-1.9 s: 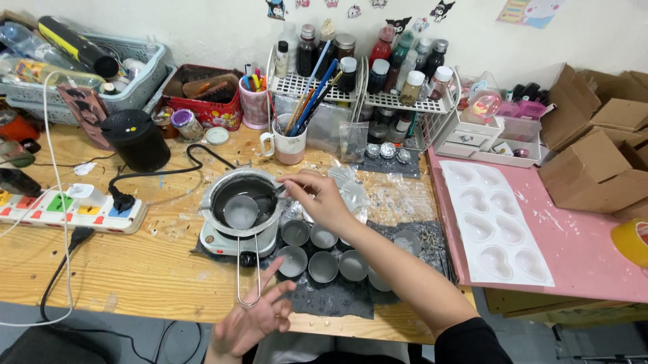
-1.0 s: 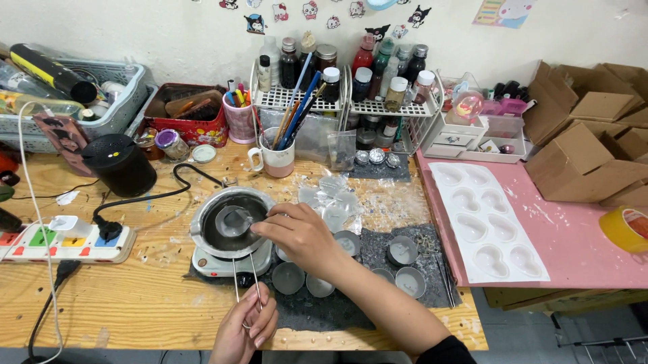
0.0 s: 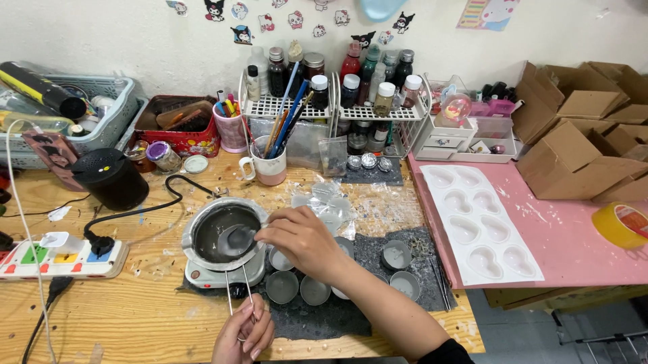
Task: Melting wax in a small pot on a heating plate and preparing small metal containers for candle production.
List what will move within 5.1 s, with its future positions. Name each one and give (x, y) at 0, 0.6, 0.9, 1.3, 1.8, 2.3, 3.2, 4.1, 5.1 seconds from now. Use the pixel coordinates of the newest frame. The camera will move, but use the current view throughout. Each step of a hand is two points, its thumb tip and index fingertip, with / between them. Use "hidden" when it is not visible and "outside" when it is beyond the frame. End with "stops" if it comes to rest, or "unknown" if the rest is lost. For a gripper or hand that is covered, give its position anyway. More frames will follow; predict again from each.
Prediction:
metal spoon: (249, 238) (251, 238) (247, 238) (250, 237) (242, 251) (242, 238) (235, 241) (242, 243) (244, 245)
small round metal candle tin: (235, 241) (236, 242) (229, 231) (236, 242) (223, 245) (228, 230) (219, 237) (222, 241) (231, 245)
right hand: (266, 246)/(256, 237) (272, 243)/(260, 235) (268, 242)/(254, 235) (273, 244)/(261, 236) (261, 256)/(248, 247) (266, 247)/(250, 240) (254, 254)/(242, 242) (255, 256)/(243, 244) (264, 252)/(250, 244)

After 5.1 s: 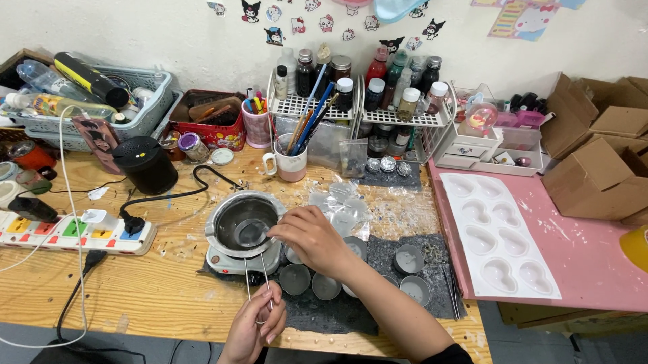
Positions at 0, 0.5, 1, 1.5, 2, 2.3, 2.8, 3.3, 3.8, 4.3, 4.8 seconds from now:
metal spoon: (263, 235) (258, 229) (262, 228) (268, 224) (270, 230) (274, 216) (268, 222) (265, 225) (254, 224) (268, 221) (268, 228)
small round metal candle tin: (251, 234) (243, 231) (247, 224) (254, 220) (252, 232) (256, 223) (249, 228) (253, 226) stops
left hand: (266, 288)/(276, 302) (268, 288)/(278, 301) (268, 287)/(277, 300) (258, 283)/(274, 283) (276, 279)/(289, 282) (281, 278)/(293, 282) (283, 279)/(295, 284) stops
right hand: (281, 243)/(269, 234) (282, 240)/(270, 230) (283, 243)/(269, 231) (290, 239)/(273, 228) (288, 240)/(275, 232) (295, 231)/(282, 219) (288, 236)/(276, 227) (285, 240)/(270, 230) (276, 233)/(259, 226) (283, 234)/(276, 224) (289, 246)/(276, 234)

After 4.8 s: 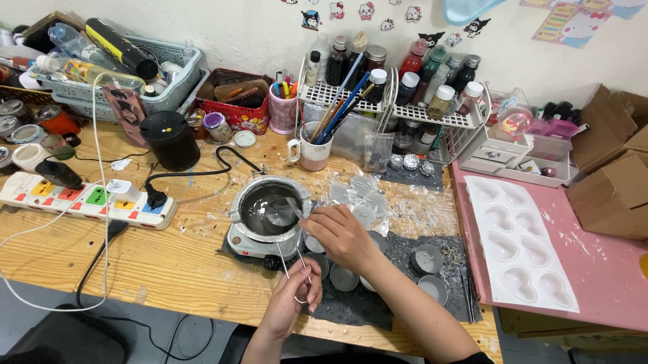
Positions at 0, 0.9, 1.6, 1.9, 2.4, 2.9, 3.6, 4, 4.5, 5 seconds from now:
metal spoon: (296, 212) (297, 207) (297, 209) (302, 206) (291, 212) (299, 201) (295, 211) (304, 198) (298, 200) (304, 210)
small round metal candle tin: (281, 211) (282, 213) (280, 208) (280, 214) (279, 214) (274, 209) (269, 214) (272, 202) (267, 216) (269, 217)
right hand: (315, 232)/(304, 219) (309, 218)/(303, 209) (304, 229)/(295, 218) (319, 201)/(313, 200) (304, 228)/(293, 218) (316, 204)/(310, 201) (302, 208)/(300, 203) (331, 186)/(322, 187) (306, 221)/(299, 209) (366, 219)/(364, 204)

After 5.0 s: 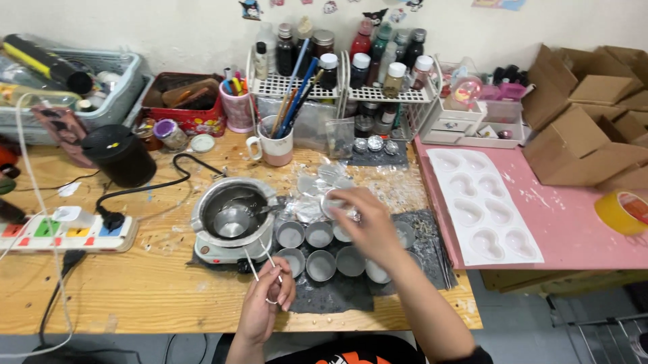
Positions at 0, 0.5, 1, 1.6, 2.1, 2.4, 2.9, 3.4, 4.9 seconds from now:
metal tweezers: (442, 263) (442, 263) (447, 260) (448, 262) (458, 245) (448, 226) (400, 200) (262, 191) (278, 239)
right hand: (330, 211)/(326, 196) (443, 274)/(450, 275) (446, 276)/(454, 279) (449, 279)/(455, 277) (455, 248)/(461, 242) (446, 227)/(450, 217) (427, 189)/(412, 192) (257, 194)/(262, 180) (299, 265)/(295, 266)

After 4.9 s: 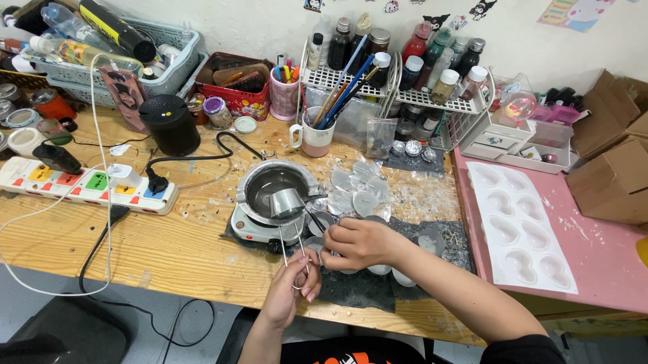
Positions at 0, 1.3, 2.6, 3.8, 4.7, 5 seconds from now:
small round metal candle tin: (287, 202) (291, 202) (407, 228) stops
small round metal candle tin: (375, 223) (375, 223) (375, 223) (286, 173) (274, 191) (274, 191)
metal tweezers: (316, 221) (333, 220) (441, 217) (332, 161) (381, 171) (434, 192)
right hand: (333, 249)/(330, 249) (331, 241)/(333, 246) (432, 221)/(437, 214) (328, 163)/(336, 154) (384, 177)/(381, 169) (437, 200)/(435, 189)

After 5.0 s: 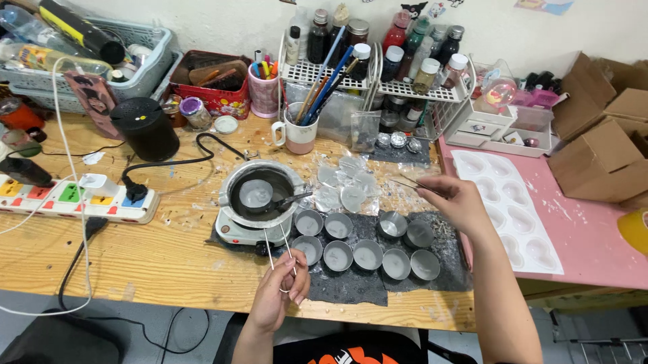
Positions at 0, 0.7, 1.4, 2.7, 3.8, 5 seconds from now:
metal spoon: (293, 199) (293, 199) (291, 198) (269, 183) (290, 183) (250, 184)
small round metal candle tin: (256, 194) (256, 194) (256, 194) (255, 205) (260, 198) (268, 202)
metal tweezers: (417, 186) (408, 207) (417, 214) (417, 214) (417, 214) hidden
left hand: (289, 259)/(302, 266) (288, 260)/(302, 267) (290, 259)/(302, 264) (270, 259)/(296, 265) (243, 251)/(261, 267) (245, 247)/(266, 265)
right hand: (421, 193)/(419, 181) (412, 205)/(412, 200) (307, 219)/(304, 197) (286, 191)/(275, 184) (300, 188)/(300, 179) (275, 190)/(258, 189)

